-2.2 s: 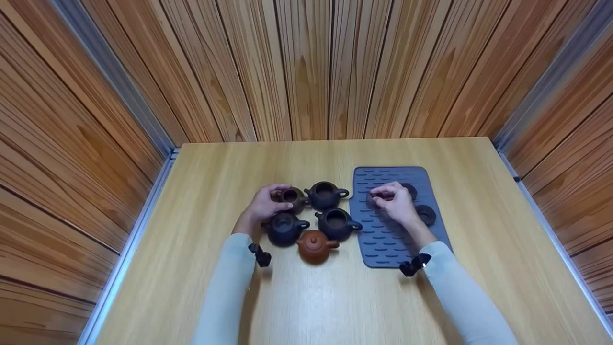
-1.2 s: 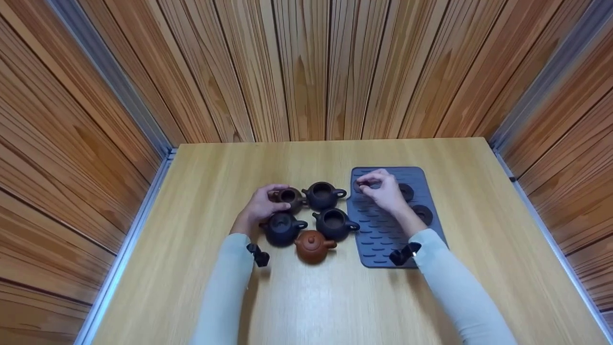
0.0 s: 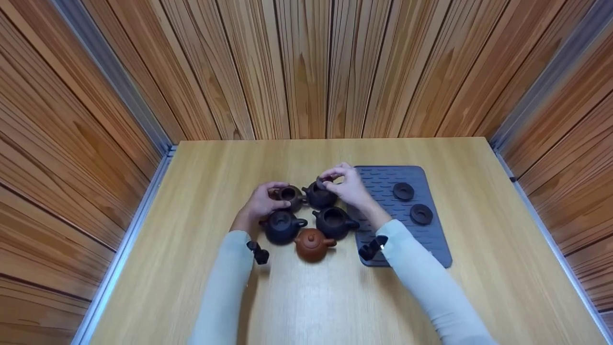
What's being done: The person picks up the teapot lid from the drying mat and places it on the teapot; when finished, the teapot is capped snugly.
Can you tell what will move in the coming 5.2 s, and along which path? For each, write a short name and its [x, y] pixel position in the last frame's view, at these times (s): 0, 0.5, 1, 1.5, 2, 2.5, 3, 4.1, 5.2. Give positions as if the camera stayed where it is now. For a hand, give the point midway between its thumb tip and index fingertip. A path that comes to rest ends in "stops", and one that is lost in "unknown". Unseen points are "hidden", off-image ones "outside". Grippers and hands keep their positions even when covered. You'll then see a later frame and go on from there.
small brown teapot lid: [320, 183] [307, 181] [295, 182] [287, 186] [287, 190] stops
right hand: [327, 181] [314, 180] [301, 181] [293, 183] [293, 188] [294, 191] stops

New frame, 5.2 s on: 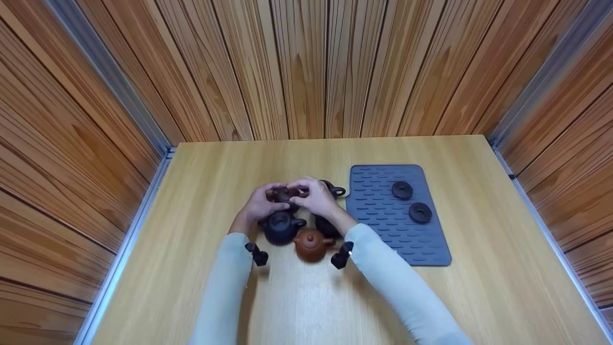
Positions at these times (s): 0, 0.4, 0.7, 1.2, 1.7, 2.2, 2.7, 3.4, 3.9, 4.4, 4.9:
left hand: [291, 196] [292, 195] [292, 196] [292, 196] [299, 191] [311, 185] [321, 190] stops
right hand: [293, 193] [301, 192] [310, 190] [329, 185] [342, 184] [360, 183] [382, 179] [400, 180] [403, 183] [406, 186] [407, 187]

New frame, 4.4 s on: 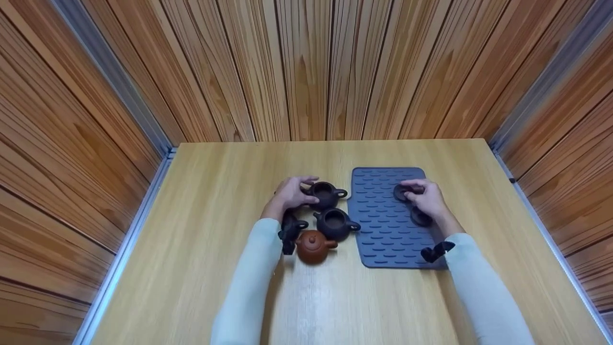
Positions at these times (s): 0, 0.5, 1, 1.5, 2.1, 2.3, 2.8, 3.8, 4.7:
black teapot lid: [403, 193] [402, 193] [403, 192] [399, 191] [393, 190] [389, 190] [377, 189] [355, 182] [333, 182]
right hand: [407, 189] [408, 190] [408, 189] [405, 189] [398, 190] [395, 189] [382, 188] [360, 182] [338, 181]

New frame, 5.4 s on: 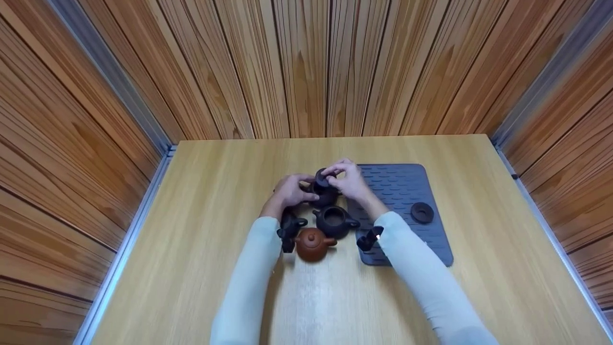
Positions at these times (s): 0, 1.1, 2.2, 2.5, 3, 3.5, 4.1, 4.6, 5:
left hand: [323, 189] [323, 188] [324, 189] [323, 188] [323, 188] [322, 189] [316, 187] [317, 193] [319, 203]
right hand: [330, 177] [328, 183] [327, 187] [327, 187] [328, 187] [328, 187] [330, 188] [336, 189] [345, 188]

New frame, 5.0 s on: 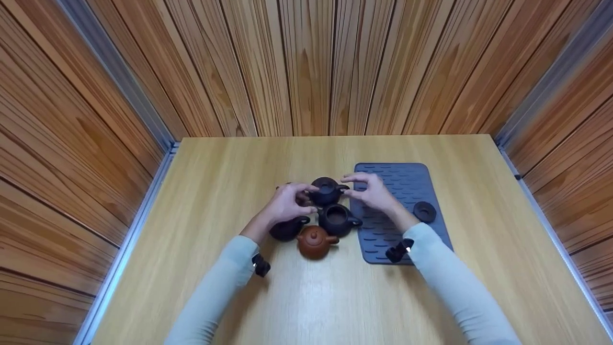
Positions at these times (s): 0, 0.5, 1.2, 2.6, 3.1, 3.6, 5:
black teapot lid: [424, 212] [424, 212] hidden [423, 212] [423, 212] [419, 211] [368, 203]
left hand: [322, 201] [330, 211] [335, 214] stops
right hand: [347, 187] [361, 188] [392, 191] [427, 208] [428, 210] [422, 208] [372, 202]

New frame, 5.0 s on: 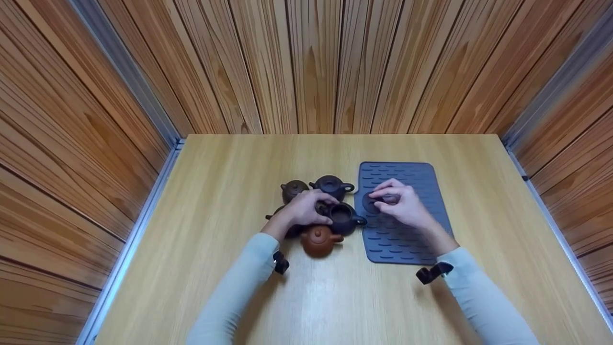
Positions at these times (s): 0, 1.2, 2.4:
black teapot lid: [373, 202] [341, 210] [341, 213]
right hand: [376, 201] [345, 210] [350, 209]

